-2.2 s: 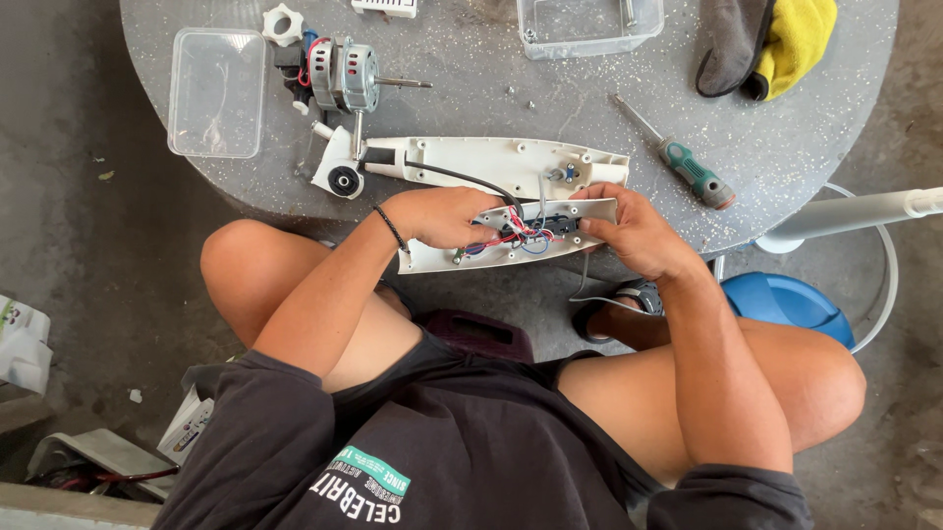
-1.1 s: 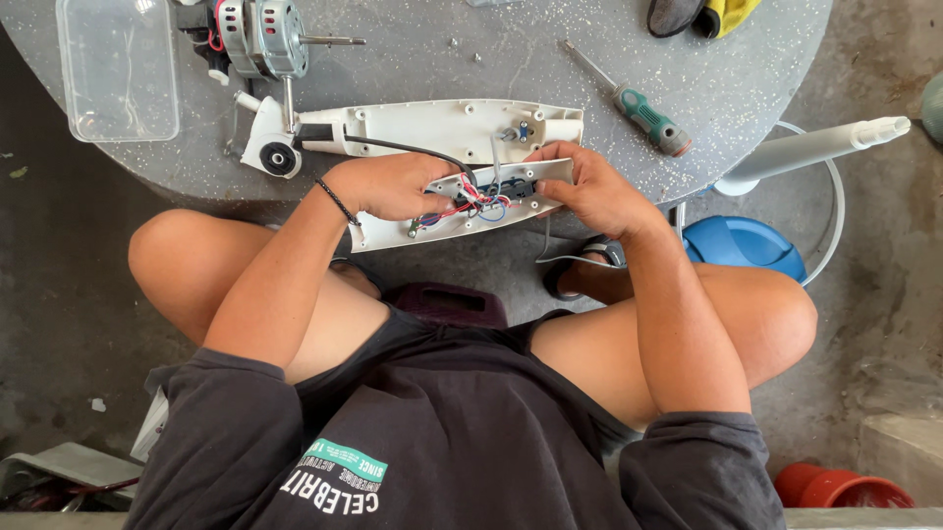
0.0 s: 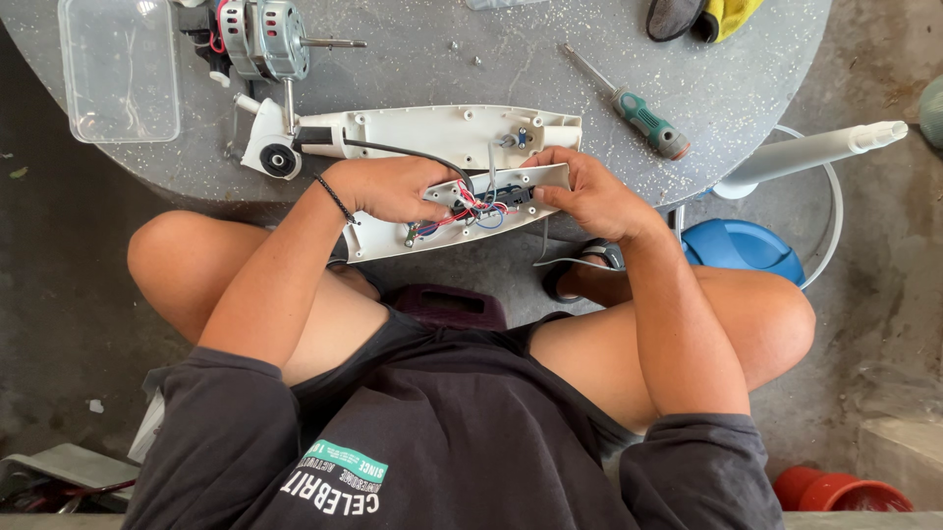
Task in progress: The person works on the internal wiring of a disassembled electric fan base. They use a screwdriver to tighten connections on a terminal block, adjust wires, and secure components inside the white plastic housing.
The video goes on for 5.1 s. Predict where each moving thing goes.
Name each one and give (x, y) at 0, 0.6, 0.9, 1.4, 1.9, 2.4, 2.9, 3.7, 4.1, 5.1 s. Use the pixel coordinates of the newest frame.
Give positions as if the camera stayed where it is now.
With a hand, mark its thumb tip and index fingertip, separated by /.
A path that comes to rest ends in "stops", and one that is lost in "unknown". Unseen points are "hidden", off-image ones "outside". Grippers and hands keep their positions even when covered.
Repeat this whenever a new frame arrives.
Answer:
white housing half with blue timer: (460, 211) (459, 209) (454, 206) (448, 208) (461, 195) (458, 191) (469, 195) (471, 193) (474, 205) (474, 201)
black push-button switch block: (494, 197) (498, 194) (497, 188) (487, 186) (486, 186) (504, 178) (477, 183) (470, 183) (462, 187) (500, 198)
left hand: (443, 219)/(464, 196) (445, 216)/(461, 195) (437, 205)/(450, 188) (445, 206)/(458, 174) (435, 240)/(442, 157) (437, 233)/(448, 152) (439, 233)/(455, 155) (443, 233)/(451, 160) (443, 240)/(453, 170) (438, 238)/(455, 169)
right hand: (534, 196)/(521, 173) (537, 194)/(524, 167) (552, 192)/(555, 151) (509, 209)/(505, 181) (508, 194)/(506, 173) (508, 183)/(514, 162) (507, 206)/(490, 170) (480, 195)/(477, 168) (475, 206)/(478, 174) (528, 199)/(517, 177)

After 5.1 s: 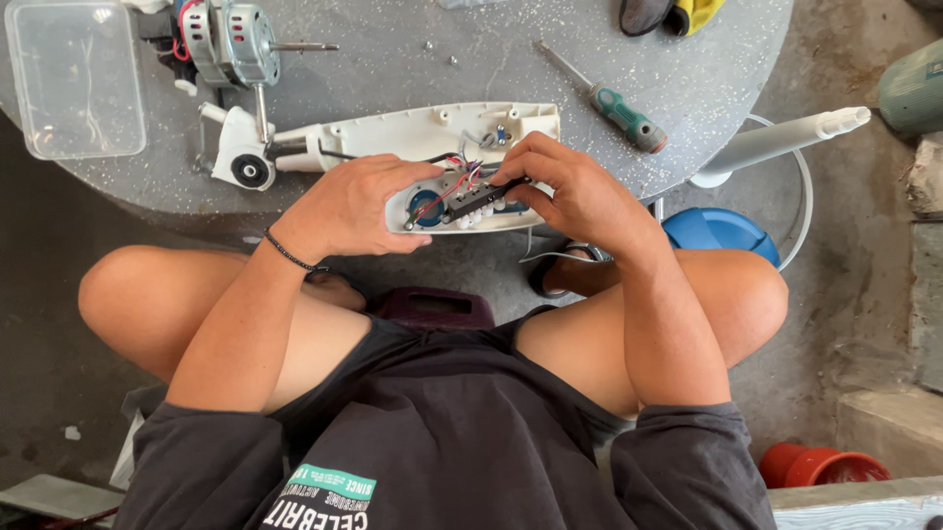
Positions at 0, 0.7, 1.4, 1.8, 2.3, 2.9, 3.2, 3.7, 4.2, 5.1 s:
white housing half with blue timer: (457, 203) (453, 192) (470, 178) (457, 175) (466, 197) (465, 200) (464, 201) (463, 204) (461, 203) (442, 181)
black push-button switch block: (483, 199) (484, 183) (504, 167) (497, 167) (497, 179) (494, 184) (489, 184) (490, 187) (488, 185) (477, 170)
left hand: (423, 242)/(437, 172) (425, 227)/(430, 170) (430, 220)/(438, 186) (428, 223)/(428, 160) (455, 219)/(439, 175) (459, 219)/(465, 183) (455, 223)/(454, 180) (445, 218)/(452, 187) (445, 214)/(452, 185) (429, 183)/(437, 160)
right hand: (511, 199)/(499, 177) (527, 192)/(521, 185) (586, 154)/(594, 136) (549, 157)/(548, 131) (540, 155)/(571, 107) (540, 157)/(550, 129) (534, 159)/(545, 138) (532, 162)/(546, 140) (531, 161)/(538, 126) (535, 133)/(539, 110)

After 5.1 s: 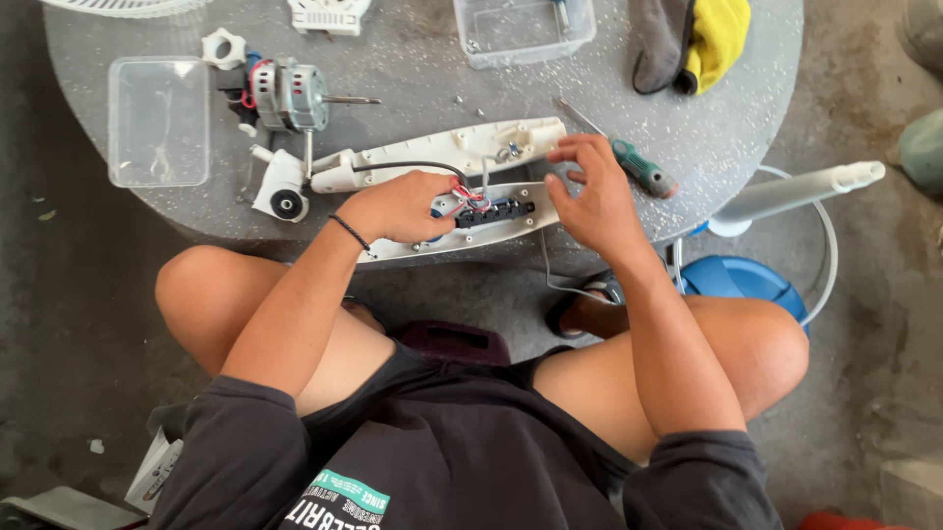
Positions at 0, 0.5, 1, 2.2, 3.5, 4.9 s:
black push-button switch block: (495, 212) (500, 202) (489, 201) (493, 214) (497, 216) (476, 210)
left hand: (451, 223)/(459, 203) (456, 211)/(463, 189) (457, 230)/(442, 183) (450, 249)/(453, 221) (448, 252)/(454, 225) (460, 239)/(464, 214)
right hand: (548, 180)/(552, 160) (553, 178)/(557, 154) (519, 199)/(519, 183) (516, 224)/(519, 201) (561, 185)/(566, 179) (482, 212)/(484, 202)

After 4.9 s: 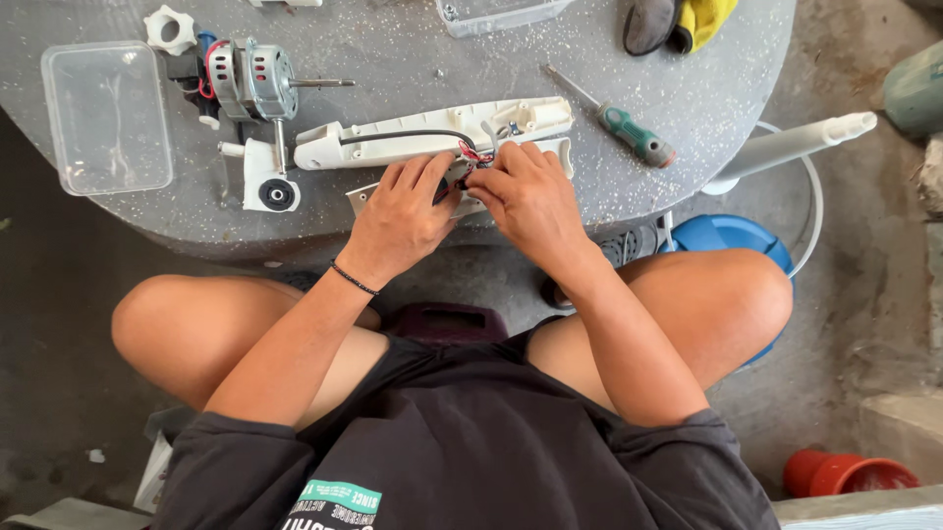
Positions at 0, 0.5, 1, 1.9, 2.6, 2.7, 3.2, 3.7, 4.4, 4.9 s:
white housing half with blue timer: (457, 185) (443, 166) (448, 170) (473, 152) stops
black push-button switch block: (460, 184) (480, 161) (483, 166) hidden (506, 140) stops
green-handled screwdriver: (617, 121) (616, 109) (607, 108) (786, 101) (838, 163) (837, 162) (812, 191) (625, 292) (572, 340) (557, 373)
small metal screw: hidden hidden hidden hidden hidden hidden hidden (508, 243) (449, 288) (428, 327)
left hand: (450, 221)/(452, 195) (442, 214)/(443, 189) (445, 225)/(442, 196) (633, 115)/(637, 111) (600, 101)/(605, 64) (599, 94)/(603, 68) (706, 92)/(708, 76) (499, 234)/(505, 219) (438, 284)/(439, 266) (419, 319)/(418, 307)
right hand: (472, 193)/(475, 181) (592, 134)/(591, 133) (590, 135)/(586, 129) (755, 124)/(786, 102) (795, 183)/(823, 158) (796, 181)/(822, 156) (773, 205)/(800, 179) (618, 303)/(625, 265) (575, 338)/(573, 299) (564, 365)/(560, 325)

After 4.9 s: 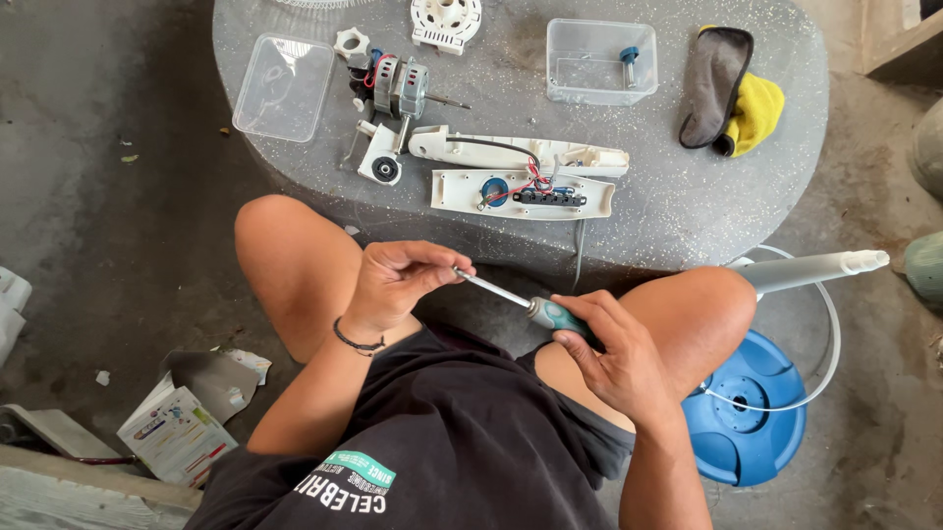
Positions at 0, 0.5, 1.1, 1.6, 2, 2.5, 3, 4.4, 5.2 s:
white housing half with blue timer: (522, 194) (522, 194) (522, 194) (522, 194) (522, 194) (518, 207) (520, 207) (532, 212) (536, 212)
green-handled screwdriver: (547, 312) (534, 311) (534, 297) (529, 289) (624, 283) (613, 283) (594, 268) (548, 234) (545, 225)
small metal screw: (455, 269) (440, 272) (425, 250) (442, 226) (556, 213) (552, 218) (539, 212) (545, 196) hidden
left hand: (447, 274)/(450, 260) (433, 277)/(436, 265) (423, 261)/(418, 239) (438, 245)/(438, 217) (487, 210)/(491, 185) (515, 214)/(515, 195) (524, 213)/(524, 195) (529, 209)/(530, 199) (529, 209)/(536, 197)
right hand: (553, 334)/(557, 298) (539, 332)/(545, 295) (567, 326)/(589, 304) (571, 318)/(560, 299) (658, 320)/(661, 302) (638, 317)/(653, 303) (612, 301)/(633, 285) (538, 257)/(555, 242) (520, 247)/(535, 230)

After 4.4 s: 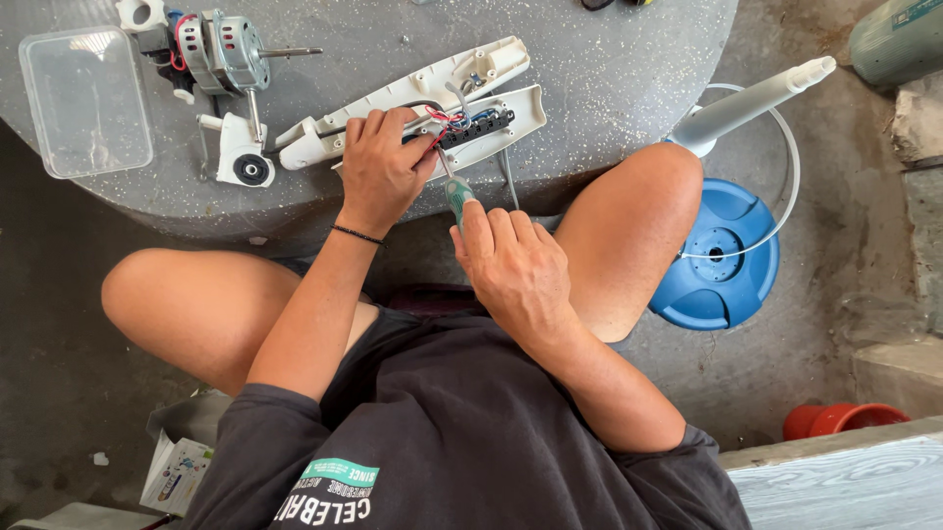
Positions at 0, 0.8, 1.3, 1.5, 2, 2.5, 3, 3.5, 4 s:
white housing half with blue timer: (448, 140) (455, 138) (436, 145) (432, 142) (439, 140) (440, 136) (444, 139) (442, 134) (424, 152)
black push-button switch block: (476, 128) (480, 121) hidden hidden hidden hidden (442, 125) (436, 125) (455, 148)
green-handled screwdriver: (460, 196) (453, 183) hidden hidden hidden hidden hidden (414, 72) (457, 8)
left hand: (436, 152)/(433, 140) (438, 150)/(439, 133) (435, 132)/(423, 109) (435, 129)/(420, 135) (439, 135)/(431, 127) (445, 137)/(433, 130) (443, 140)/(431, 132) (440, 135)/(427, 131) (416, 169)/(411, 152)
right hand: (458, 226)/(471, 205) (434, 219)/(443, 194) (435, 145)/(419, 130) (410, 126)/(421, 102) (406, 103)/(401, 62) (395, 89)/(425, 46) (422, 105)/(420, 65) (414, 102)/(420, 65) outside

